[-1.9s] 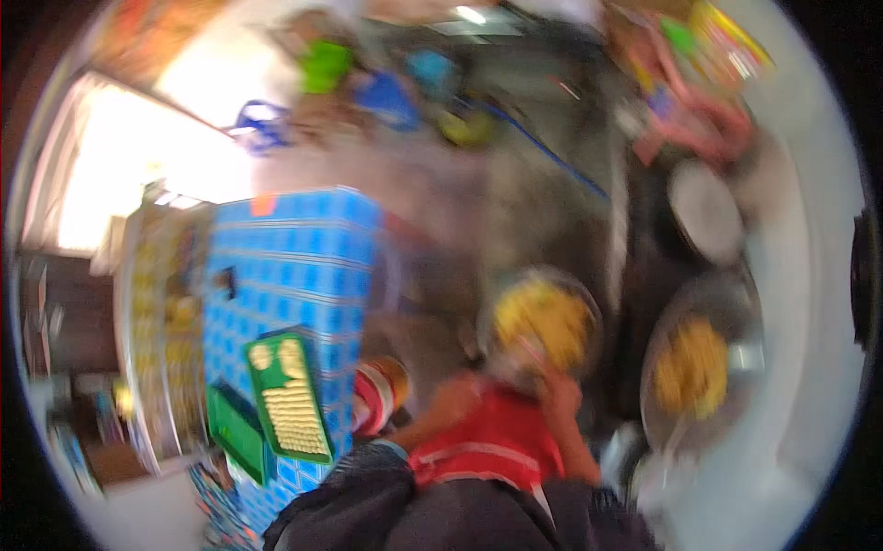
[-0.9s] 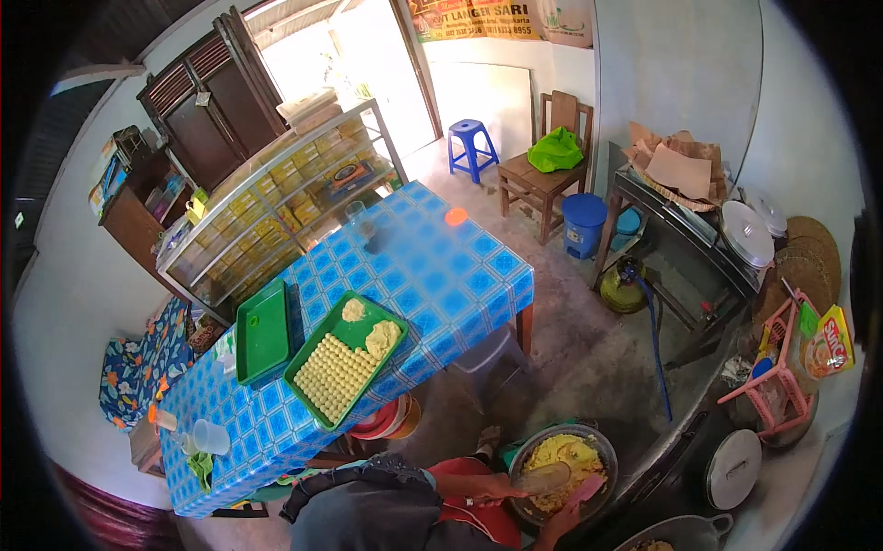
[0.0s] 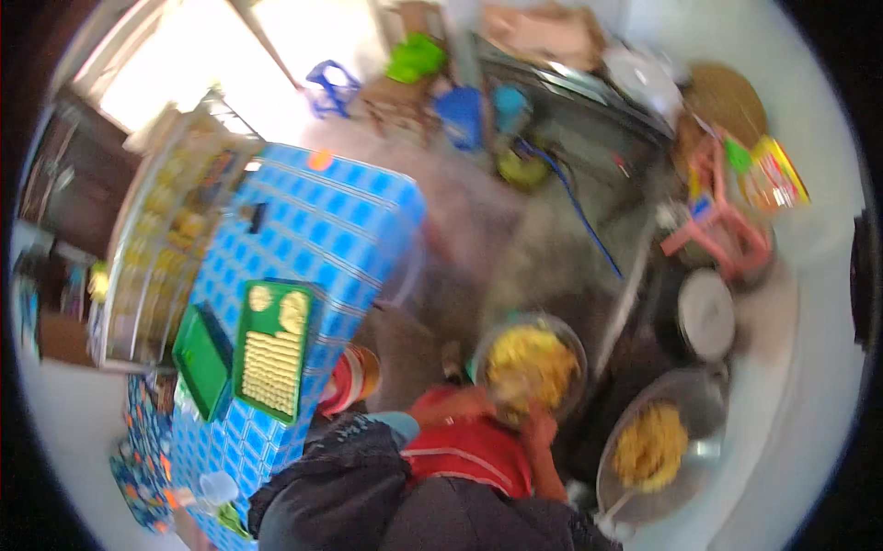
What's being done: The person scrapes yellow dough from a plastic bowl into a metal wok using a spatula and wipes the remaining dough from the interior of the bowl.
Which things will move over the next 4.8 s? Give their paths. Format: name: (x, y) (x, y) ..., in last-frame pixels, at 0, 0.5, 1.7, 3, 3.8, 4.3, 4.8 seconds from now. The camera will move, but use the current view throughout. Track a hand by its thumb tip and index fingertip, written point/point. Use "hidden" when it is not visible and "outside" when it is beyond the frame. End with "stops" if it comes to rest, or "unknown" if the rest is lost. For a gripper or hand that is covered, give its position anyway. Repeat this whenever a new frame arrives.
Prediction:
clear glass bottle: (510, 397) (510, 395) (441, 373) stops
pink plastic spatula: hidden hidden hidden (578, 399) (546, 417) (541, 421) (498, 408)
left hand: (497, 413)/(484, 416) (486, 413)/(480, 405) (411, 403)/(402, 391) stops
right hand: (529, 412)/(529, 393) (539, 401)/(539, 385) (545, 362)/(550, 353) (578, 397)/(584, 391) (542, 414)/(551, 417) (531, 422)/(544, 426) (498, 412)/(498, 419)

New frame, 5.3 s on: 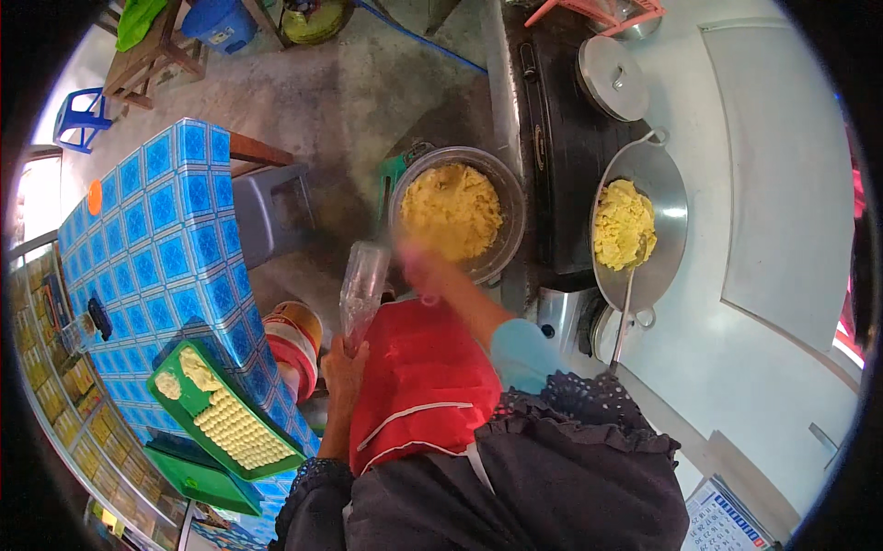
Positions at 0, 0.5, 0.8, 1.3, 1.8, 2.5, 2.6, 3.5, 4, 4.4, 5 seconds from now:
clear glass bottle: (362, 292) (365, 289) (362, 288) (367, 282) (414, 265) (452, 265) (451, 264) (440, 282) (544, 456) (558, 483) (572, 456)
pink plastic spatula: (417, 262) (415, 240) (446, 253) (488, 270) (484, 231) (473, 244) (477, 240) (510, 338) (532, 466) (545, 493) (561, 461)
left hand: (366, 345)/(348, 345) (366, 341)/(348, 342) (368, 343)/(350, 343) (367, 336)/(349, 334) (407, 316)/(387, 313) (422, 286)/(427, 266) (419, 288)/(424, 266) (398, 312)/(409, 280) (511, 466)/(525, 458) (518, 495)/(542, 475) (539, 478)/(540, 470)
right hand: (416, 264)/(415, 261) (402, 233)/(402, 237) (408, 222)/(407, 227) (477, 273)/(477, 267) (480, 255)/(479, 231) (479, 253)/(482, 247) (478, 253)/(480, 244) (492, 350)/(486, 335) (534, 461)/(529, 452) (536, 485)/(540, 477) (554, 462)/(546, 458)

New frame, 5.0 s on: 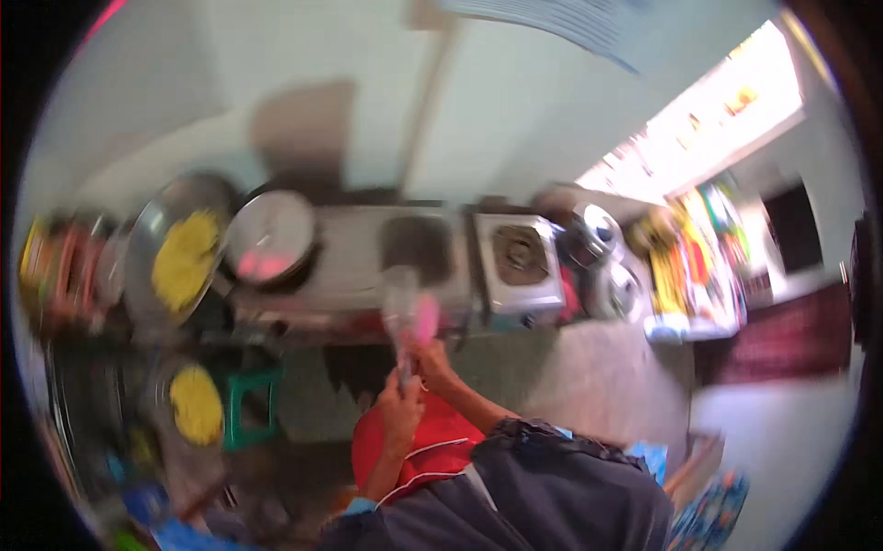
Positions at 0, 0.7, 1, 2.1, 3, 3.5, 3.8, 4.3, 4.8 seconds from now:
clear glass bottle: (400, 314) (640, 235) (640, 219) (623, 217) (609, 221) (608, 223) (607, 225) (606, 229) (605, 237)
pink plastic spatula: (425, 321) (603, 218) (596, 216) (647, 235) (629, 240) (632, 232) (631, 237) (635, 246) (574, 287)
steel pot lid with black knob: (597, 229) (605, 227) (603, 229) (629, 227) (615, 229) stops
left hand: (417, 378)/(413, 369) (598, 294)/(594, 295) (604, 273)/(600, 273) (605, 251)/(602, 254) (581, 250)/(584, 257) (588, 259)/(583, 263) (593, 264)/(588, 268) (595, 266)/(590, 274) (552, 347)/(546, 351)
right hand: (410, 341)/(409, 348) (605, 225)/(607, 226) (601, 225)/(604, 228) (637, 230)/(632, 233) (621, 247)/(620, 250) (628, 234)/(626, 237) (629, 240)/(627, 244) (629, 250)/(628, 253) (579, 298)/(579, 304)

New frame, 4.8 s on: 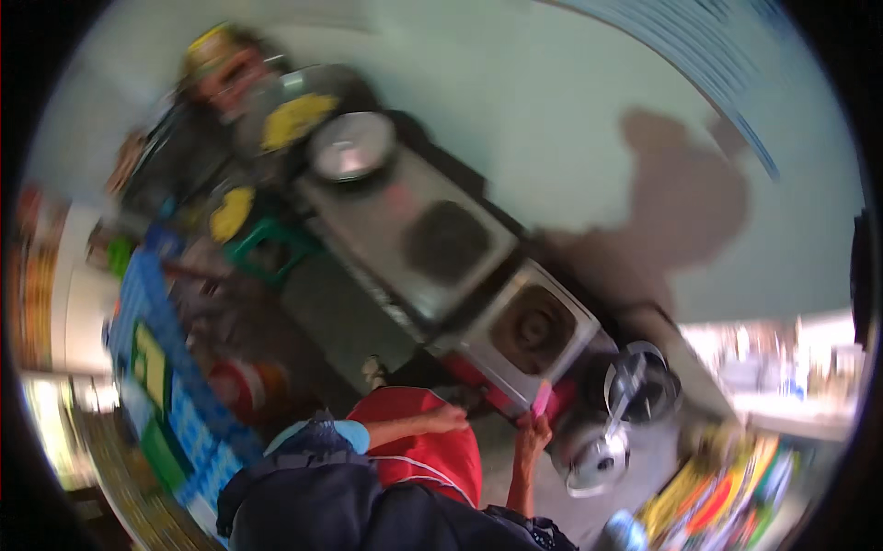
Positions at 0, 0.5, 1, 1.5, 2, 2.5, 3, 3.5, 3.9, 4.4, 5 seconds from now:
pink plastic spatula: (541, 401) (341, 296) (264, 207) (256, 194) (255, 194) (245, 196) (235, 200) (285, 189) (279, 213) (271, 241) (270, 228)
left hand: (468, 426)/(465, 425) (292, 393)/(287, 389) (231, 278)/(237, 280) (224, 243)/(224, 250) (221, 242)/(219, 246) (213, 239)/(217, 242) stops
right hand: (532, 414)/(528, 418) (335, 308)/(337, 312) (253, 214)/(254, 216) (245, 200)/(238, 185) (247, 196)/(239, 190) (225, 222)/(225, 224) (220, 214)/(218, 213) (269, 195)/(271, 191) (263, 218)/(270, 213) (248, 250)/(253, 252) (249, 241)/(254, 242)

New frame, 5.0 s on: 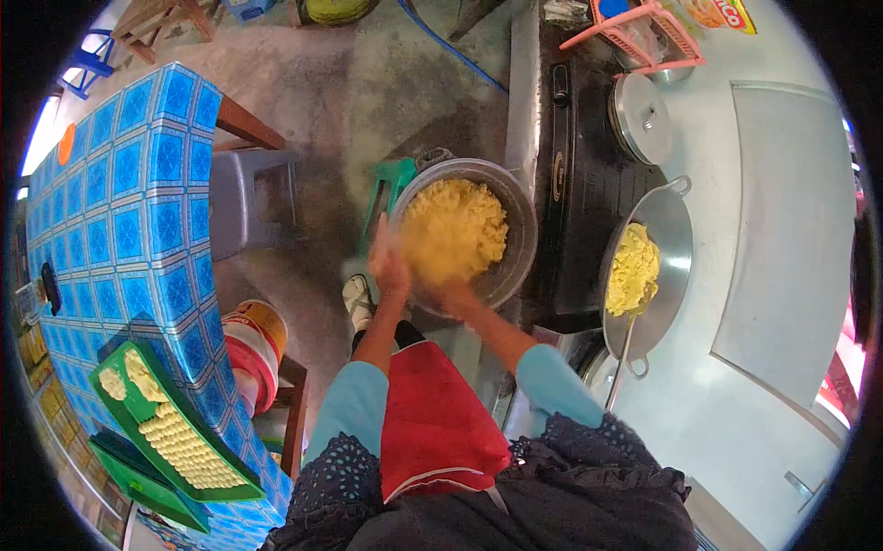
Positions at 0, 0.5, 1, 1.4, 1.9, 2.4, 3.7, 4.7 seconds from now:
pink plastic spatula: (473, 296) (489, 286) (496, 300) (520, 284) (474, 300) (629, 346) stops
long metal spatula with wooden handle: (622, 358) (622, 358) (622, 358) (622, 358) (622, 358) (622, 358) (537, 324) (493, 310)
left hand: (397, 234)/(383, 217) (396, 237)/(378, 216) (394, 234)/(380, 219) (393, 234)/(381, 220) (389, 228)/(367, 221) (371, 226)/(343, 225) (406, 190)/(398, 194) (400, 191)/(389, 207)
right hand: (438, 288)/(437, 287) (494, 298)/(499, 290) (501, 315)/(502, 298) (523, 309)/(524, 301) (478, 325)/(481, 318) (636, 339)/(635, 343) (508, 287)/(508, 286) (447, 262)/(450, 255)

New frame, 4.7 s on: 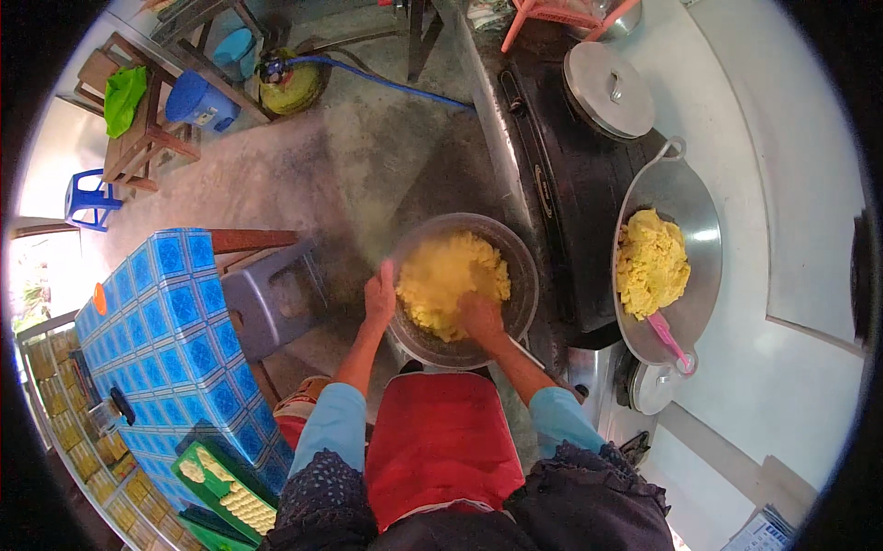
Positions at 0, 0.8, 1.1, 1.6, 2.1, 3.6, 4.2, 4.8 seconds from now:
long metal spatula with wooden handle: (516, 347) (560, 389) (659, 384) (655, 293) (674, 347) (493, 347) (489, 329) (503, 343)
left hand: (391, 264)/(392, 277) (369, 290)/(373, 293) (370, 288)/(375, 285) (364, 287)/(367, 288) (374, 291)/(372, 289) (428, 215)/(428, 204) (399, 255)/(391, 232) (373, 265)/(360, 255)
right hand: (459, 314)/(461, 306) (516, 352)/(517, 351) (639, 354)/(637, 347) (669, 273)/(676, 257) (693, 333)/(680, 331) (493, 347)/(493, 324) (474, 306)/(469, 284) (492, 337)/(485, 312)

